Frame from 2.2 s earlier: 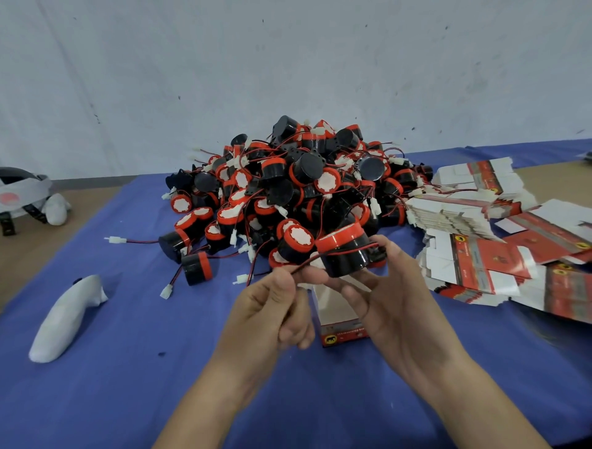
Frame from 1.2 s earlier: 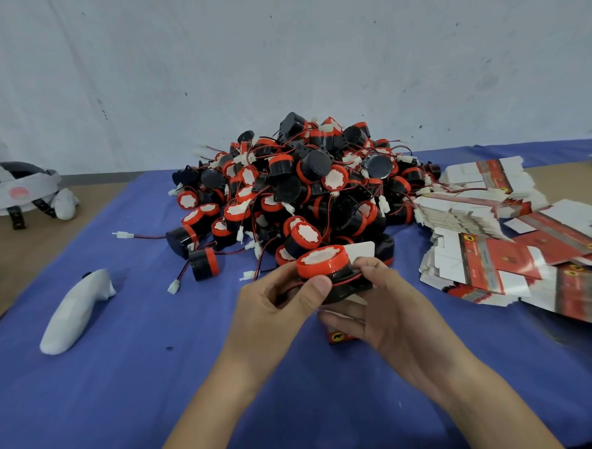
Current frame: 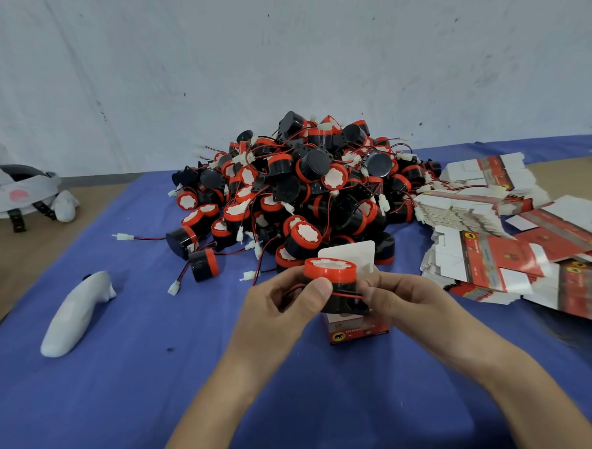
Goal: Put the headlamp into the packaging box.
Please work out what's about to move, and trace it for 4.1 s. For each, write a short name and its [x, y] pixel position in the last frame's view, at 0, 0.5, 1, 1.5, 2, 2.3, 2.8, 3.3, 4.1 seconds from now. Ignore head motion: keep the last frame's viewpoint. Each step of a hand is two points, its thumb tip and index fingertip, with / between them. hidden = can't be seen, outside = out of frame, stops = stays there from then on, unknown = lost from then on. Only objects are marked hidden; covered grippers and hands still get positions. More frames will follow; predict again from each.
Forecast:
red and black round headlamp with wire: [334, 284] [339, 287] [328, 272] [337, 271] [340, 269] [340, 267] [312, 257] [314, 260] [337, 291]
red and white packaging box: [355, 307] [355, 307] [355, 307] [355, 307] [355, 307] [355, 307] [355, 307] [346, 303] [328, 297]
left hand: [324, 282]/[340, 272] [335, 284]/[344, 271] [329, 274]/[337, 253] [341, 291]/[335, 262] [337, 288]/[335, 257] [344, 289]/[325, 237] [303, 275]/[299, 253] [316, 278]/[306, 256] [326, 307]/[332, 270]
right hand: [357, 281]/[344, 297] [362, 288]/[353, 306] [368, 272]/[349, 269] [367, 268]/[353, 254] [376, 265]/[357, 250] [377, 262]/[356, 248] [434, 233]/[419, 219] [349, 329]/[344, 263] [334, 332]/[336, 269]

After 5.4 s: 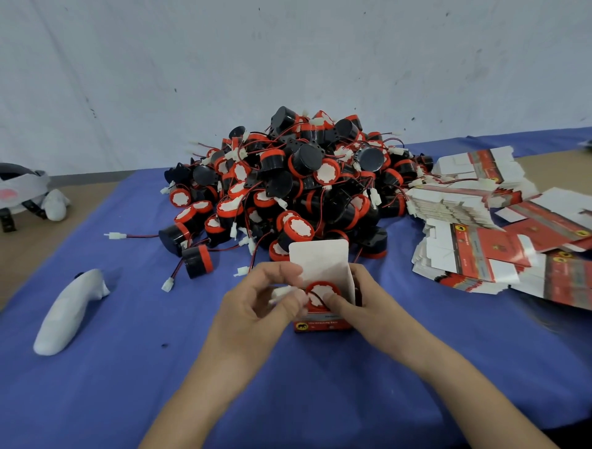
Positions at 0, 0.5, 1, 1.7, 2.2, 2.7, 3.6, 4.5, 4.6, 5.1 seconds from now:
left hand: [301, 294]/[304, 280] [300, 281]/[306, 260] [298, 282]/[294, 292] [307, 282]/[299, 298] [303, 292]/[289, 315] [286, 305]/[289, 282] [289, 302]/[297, 295] [312, 309]/[308, 276] [308, 310]/[296, 262] [301, 318]/[304, 292]
right hand: [323, 290]/[328, 271] [323, 291]/[327, 272] [323, 291]/[327, 272] [321, 292]/[323, 272] [318, 292]/[323, 273] [319, 292]/[324, 272] [314, 293]/[316, 275] [334, 296]/[325, 271] [335, 301]/[325, 269] [335, 308]/[332, 288]

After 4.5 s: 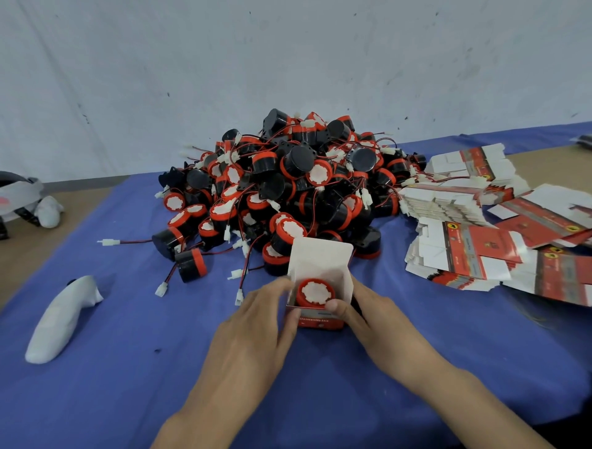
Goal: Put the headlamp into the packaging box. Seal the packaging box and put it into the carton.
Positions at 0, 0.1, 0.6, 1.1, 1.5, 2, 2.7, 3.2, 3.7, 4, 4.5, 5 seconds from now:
red and white packaging box: [318, 291] [315, 292] [312, 296] [312, 298] [313, 306] stops
left hand: [304, 311]/[300, 278] [299, 312]/[288, 264] [294, 320]/[297, 294] [294, 319]/[298, 308] [288, 317]/[278, 319] [308, 322]/[302, 317] [309, 322]/[301, 315] [307, 320]/[313, 293] [293, 308]/[309, 292] [293, 310]/[311, 295] [294, 310]/[310, 293] [295, 312]/[303, 304]
right hand: [326, 298]/[317, 272] [327, 302]/[317, 270] [327, 309]/[325, 289] [328, 315]/[323, 297] [328, 315]/[346, 310] [327, 324]/[322, 304] [328, 318]/[324, 311] [332, 315]/[317, 293] [331, 306]/[316, 294] [329, 308]/[317, 293] [331, 305]/[319, 293] [335, 307]/[320, 299]

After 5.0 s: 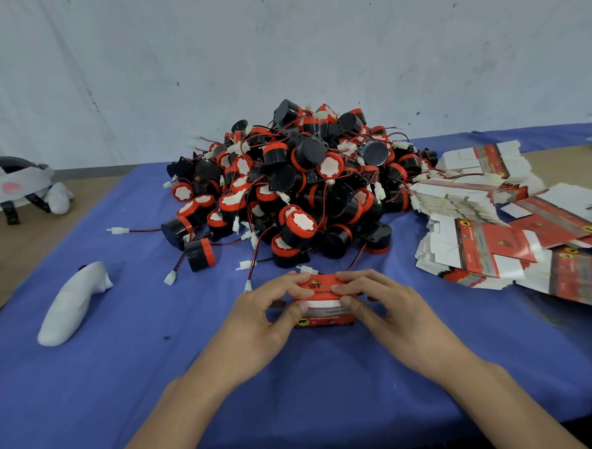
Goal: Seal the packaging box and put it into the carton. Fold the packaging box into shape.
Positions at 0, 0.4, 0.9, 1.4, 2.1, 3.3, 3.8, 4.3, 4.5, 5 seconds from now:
left hand: [305, 303]/[314, 295] [311, 307]/[313, 298] [311, 313]/[311, 304] [311, 314]/[310, 309] [326, 312]/[327, 306] unknown
right hand: [346, 300]/[331, 292] [345, 313]/[330, 295] [345, 315]/[329, 299] [344, 314]/[331, 305] [340, 313]/[334, 309] unknown

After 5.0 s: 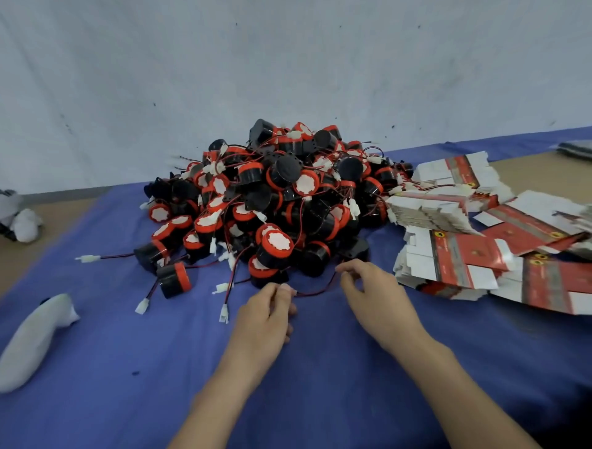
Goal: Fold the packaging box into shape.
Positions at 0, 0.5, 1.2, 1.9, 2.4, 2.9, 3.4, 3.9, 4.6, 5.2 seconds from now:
red and white foldable box blank: [455, 260] [455, 260] [455, 260] [461, 253] [346, 286] [337, 280] [319, 293] [294, 286] [316, 250] [268, 264]
left hand: [282, 284]/[297, 296] [280, 286]/[297, 293] [280, 266]/[288, 270] [290, 262]/[301, 268] [288, 261]/[315, 256] [332, 276]/[345, 251] [344, 282]/[327, 244] [268, 254]/[286, 229] [312, 266]/[298, 236] [293, 270]/[277, 241]
right hand: [345, 271]/[333, 265] [360, 259]/[359, 249] [374, 252]/[367, 243] [413, 257]/[406, 251] [385, 236]/[361, 247] [348, 243]/[386, 205] [337, 258]/[337, 223] [306, 274]/[314, 225] [291, 286]/[352, 213] [300, 296]/[292, 252]

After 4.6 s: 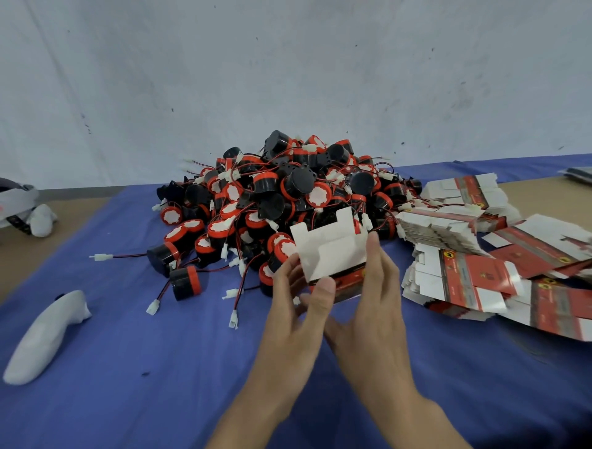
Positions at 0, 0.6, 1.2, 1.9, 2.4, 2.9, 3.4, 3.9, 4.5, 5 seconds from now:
red and white foldable box blank: [333, 263] [287, 274] [323, 293] [325, 300] [327, 301] [324, 310] [320, 315] [334, 310] [325, 312] [323, 315]
left hand: [329, 279]/[314, 248] [311, 282]/[293, 252] [307, 277]/[313, 246] [344, 284]/[348, 267] [339, 299]/[313, 245] [317, 295]/[315, 259] [310, 299]/[320, 266] [309, 274]/[332, 276] [331, 297]/[323, 277] [322, 304]/[318, 280]
right hand: [304, 296]/[370, 230] [316, 308]/[309, 264] [333, 278]/[324, 240] [304, 285]/[301, 256] [335, 280]/[316, 268] [325, 292]/[317, 277] [318, 315]/[310, 274] [335, 318]/[324, 277] [318, 333]/[320, 262] [302, 341]/[319, 257]

